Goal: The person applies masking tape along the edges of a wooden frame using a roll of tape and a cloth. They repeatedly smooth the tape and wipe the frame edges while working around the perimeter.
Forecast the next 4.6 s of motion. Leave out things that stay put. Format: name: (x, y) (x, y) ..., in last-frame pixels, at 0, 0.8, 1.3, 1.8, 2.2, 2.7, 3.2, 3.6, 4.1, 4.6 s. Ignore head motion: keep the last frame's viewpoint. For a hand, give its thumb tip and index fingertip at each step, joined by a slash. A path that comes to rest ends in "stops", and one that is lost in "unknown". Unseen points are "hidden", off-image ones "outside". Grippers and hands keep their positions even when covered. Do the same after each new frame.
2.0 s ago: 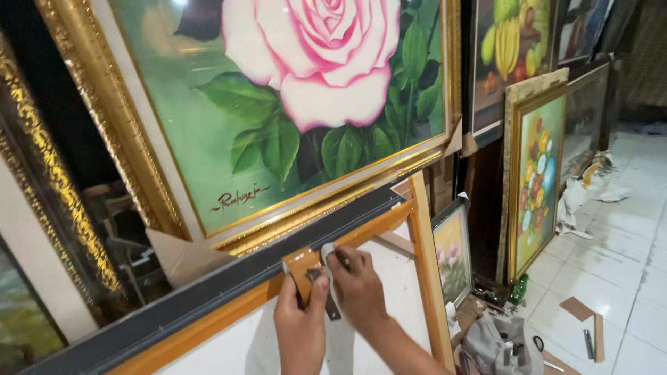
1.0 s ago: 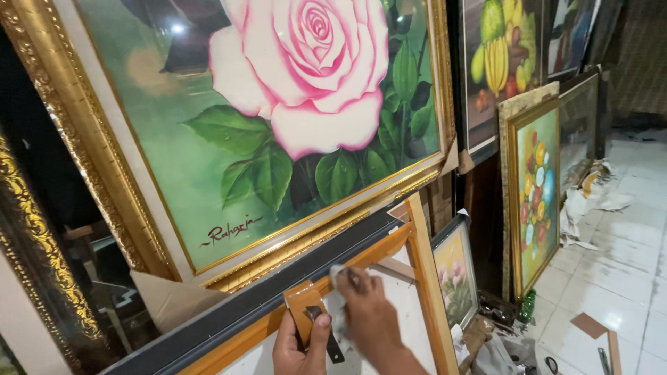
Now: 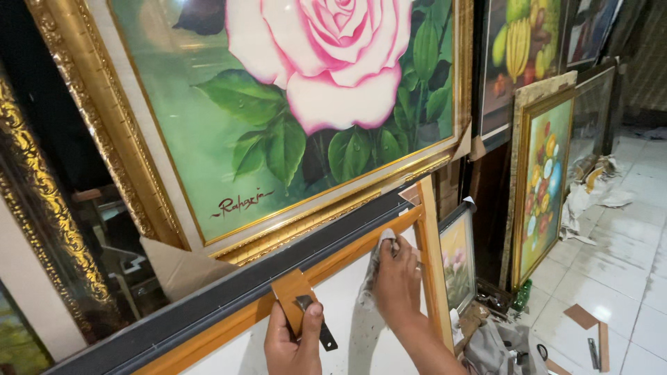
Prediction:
roll of brown tape: (295, 298) (335, 278) (334, 280) (328, 266) (328, 257) (341, 277) outside outside outside (327, 271)
grey cloth rag: (379, 255) (381, 263) (415, 231) (414, 233) (357, 257) (408, 365) outside outside outside (386, 311)
metal cutter blade: (321, 327) (357, 314) (355, 316) (350, 299) (351, 290) (367, 307) outside outside hidden hidden
left hand: (317, 308)/(310, 303) (359, 296)/(355, 288) (356, 296)/(351, 285) (352, 279)/(349, 276) (351, 274)/(346, 260) (372, 289)/(362, 288) outside outside outside (338, 306)/(328, 320)
right hand: (382, 280)/(387, 249) (392, 239)/(394, 236) (409, 227)/(425, 208) (408, 235)/(418, 216) (340, 269)/(331, 253) (382, 317)/(380, 303) outside outside outside (348, 294)/(351, 272)

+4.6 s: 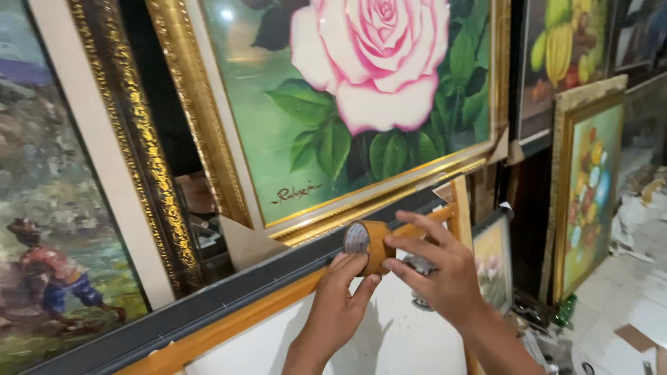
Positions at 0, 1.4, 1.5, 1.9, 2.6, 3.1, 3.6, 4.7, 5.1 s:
roll of brown tape: (368, 246) (374, 254) (374, 255) (383, 260) (393, 235) (404, 239) (316, 249) (315, 255) (317, 257)
grey cloth rag: (421, 281) (435, 293) (438, 292) (444, 288) (460, 291) (447, 287) (474, 240) (448, 242) (444, 238)
left hand: (378, 276)/(369, 289) (374, 294)/(388, 284) (375, 294)/(389, 285) (377, 300)/(393, 296) (402, 270)/(402, 270) (411, 273)/(404, 273) (308, 280)/(333, 255) (346, 275)/(337, 248) (347, 274)/(337, 254)
right hand: (387, 267)/(389, 246) (401, 270)/(400, 236) (403, 270)/(407, 234) (414, 259)/(416, 243) (446, 237)/(429, 226) (428, 241)/(426, 241) (458, 190)/(454, 192) (439, 196)/(453, 197) (439, 183)/(447, 204)

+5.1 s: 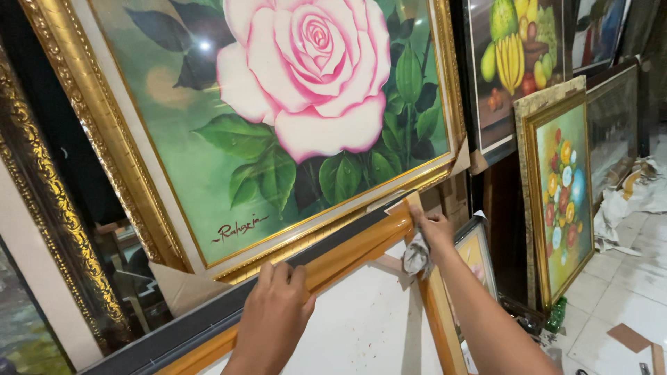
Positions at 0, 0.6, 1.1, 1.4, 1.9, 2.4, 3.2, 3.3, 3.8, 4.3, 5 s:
grey cloth rag: (417, 255) (413, 249) (424, 250) (427, 252) hidden hidden (455, 234) (454, 231) (463, 225) (463, 231) (430, 245)
left hand: (314, 304)/(302, 283) (312, 300)/(299, 289) (311, 319)/(306, 309) (306, 315)/(304, 304) (312, 318)/(306, 308) (309, 314)/(304, 303) (316, 315)/(315, 303) (306, 314)/(306, 307) (304, 312)/(302, 302) (305, 312)/(295, 295) (289, 297)/(301, 289)
right hand: (404, 199)/(418, 219) (430, 229)/(436, 216) (403, 216)/(394, 197) (404, 212)/(389, 200) (396, 220)/(385, 216) (401, 219)/(408, 218) (399, 219)/(390, 221) (398, 221)/(391, 219) (404, 221)/(388, 217) (415, 216)/(404, 217) (396, 210)/(403, 207)

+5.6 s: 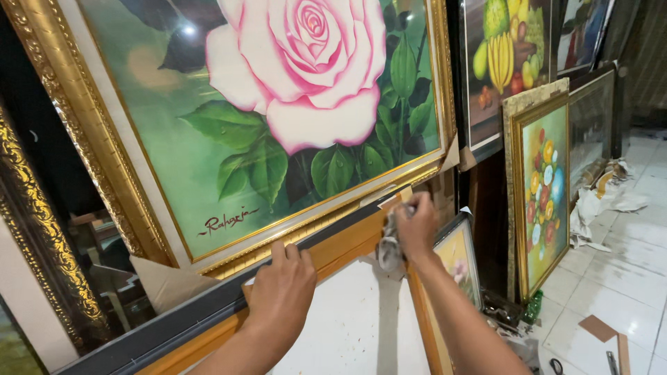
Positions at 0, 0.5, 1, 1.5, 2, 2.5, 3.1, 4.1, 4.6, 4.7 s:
roll of brown tape: (266, 286) (265, 289) hidden hidden hidden outside outside outside outside outside
grey cloth rag: (392, 248) (377, 247) (363, 251) (382, 224) (357, 260) (367, 263) (289, 312) (189, 372) (225, 353) (228, 352)
left hand: (285, 288)/(298, 282) (287, 290)/(299, 282) (291, 292)/(296, 282) (297, 291)/(296, 278) (309, 299)/(299, 278) outside outside outside outside outside
right hand: (403, 210)/(406, 206) (378, 248)/(364, 221) (370, 249)/(374, 213) (384, 216)/(404, 199) (337, 273)/(342, 226) (350, 275)/(354, 229) (265, 346)/(252, 291) outside/(135, 359) (191, 372)/(183, 322) (193, 372)/(186, 320)

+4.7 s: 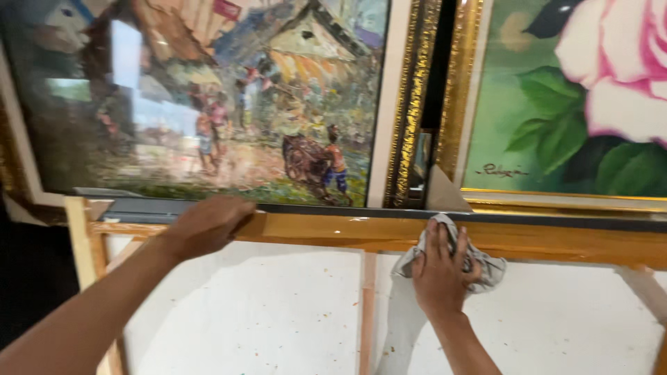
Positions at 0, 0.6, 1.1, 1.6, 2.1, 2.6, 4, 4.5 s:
roll of brown tape: (233, 222) (141, 219) (165, 219) (170, 215) (139, 216) outside (28, 218) (25, 229)
grey cloth rag: (451, 257) (412, 249) (254, 227) (354, 255) (264, 229) (271, 239) (119, 196) (153, 207)
left hand: (253, 225)/(253, 223) (181, 235)/(181, 227) (192, 228)/(189, 227) (194, 229)/(198, 223) (162, 222)/(181, 219) (32, 227)/(56, 224) (66, 231)/(64, 217) (71, 243)/(74, 213)
right hand: (421, 256)/(433, 220) (372, 253)/(379, 216) (218, 255)/(199, 217) (320, 258)/(324, 219) (229, 261)/(215, 221) (234, 267)/(220, 227) (96, 248)/(72, 225) (126, 258)/(118, 229)

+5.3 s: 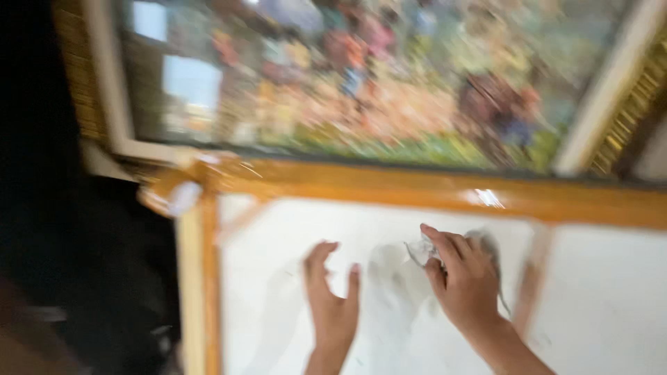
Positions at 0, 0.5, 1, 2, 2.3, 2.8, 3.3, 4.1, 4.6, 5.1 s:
roll of brown tape: (174, 194) (174, 194) (174, 194) (174, 194) (174, 194) (204, 204) (203, 185) (201, 177) (191, 187) (164, 209)
grey cloth rag: (443, 255) outside outside outside outside (217, 329) (144, 255) (163, 247) (146, 259) (175, 289)
metal cutter blade: hidden outside outside outside outside (298, 280) (234, 186) (224, 179) (229, 213) (235, 201)
left hand: (355, 273)/(339, 252) outside outside outside outside (249, 264)/(208, 223) (205, 197)/(207, 170) (206, 192)/(225, 165) (195, 205)/(211, 173) (179, 236)/(157, 216)
right hand: (441, 264)/(426, 235) outside outside outside outside (284, 252)/(282, 258) (228, 201)/(243, 185) (226, 188)/(230, 173) (228, 224)/(236, 211) (246, 214)/(252, 207)

